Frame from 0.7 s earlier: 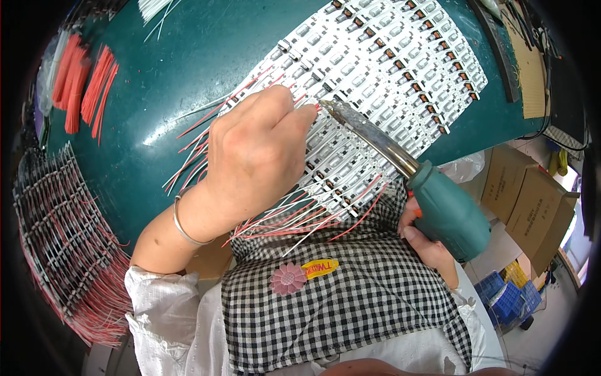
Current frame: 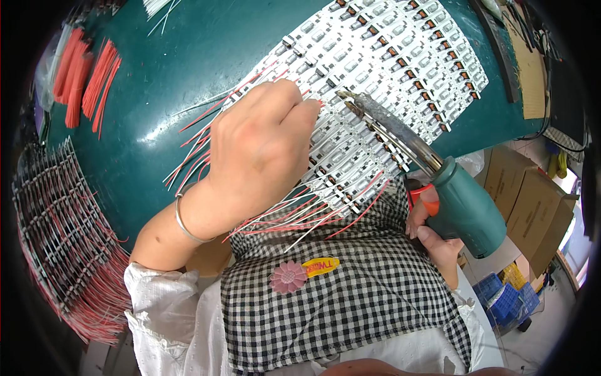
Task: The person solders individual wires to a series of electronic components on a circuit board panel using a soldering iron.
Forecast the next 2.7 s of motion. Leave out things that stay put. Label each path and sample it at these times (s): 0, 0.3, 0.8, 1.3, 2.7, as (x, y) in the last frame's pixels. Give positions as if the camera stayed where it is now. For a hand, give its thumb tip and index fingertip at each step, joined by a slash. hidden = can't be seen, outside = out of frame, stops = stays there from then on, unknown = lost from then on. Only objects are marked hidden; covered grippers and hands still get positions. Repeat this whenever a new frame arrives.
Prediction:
green-handled soldering gun: (451, 190) (447, 199) (435, 199) (452, 196) (451, 202)
thin red wires: (319, 103) (329, 113) (329, 112) (328, 112) (334, 121)
left hand: (301, 117)/(306, 111) (299, 134)/(316, 118) (310, 128)/(315, 119) (313, 126)/(305, 133) (315, 139)/(326, 128)
right hand: (411, 228)/(419, 188) (411, 236)/(417, 209) (407, 230)/(413, 208) (414, 233)/(426, 191) (413, 238)/(421, 202)

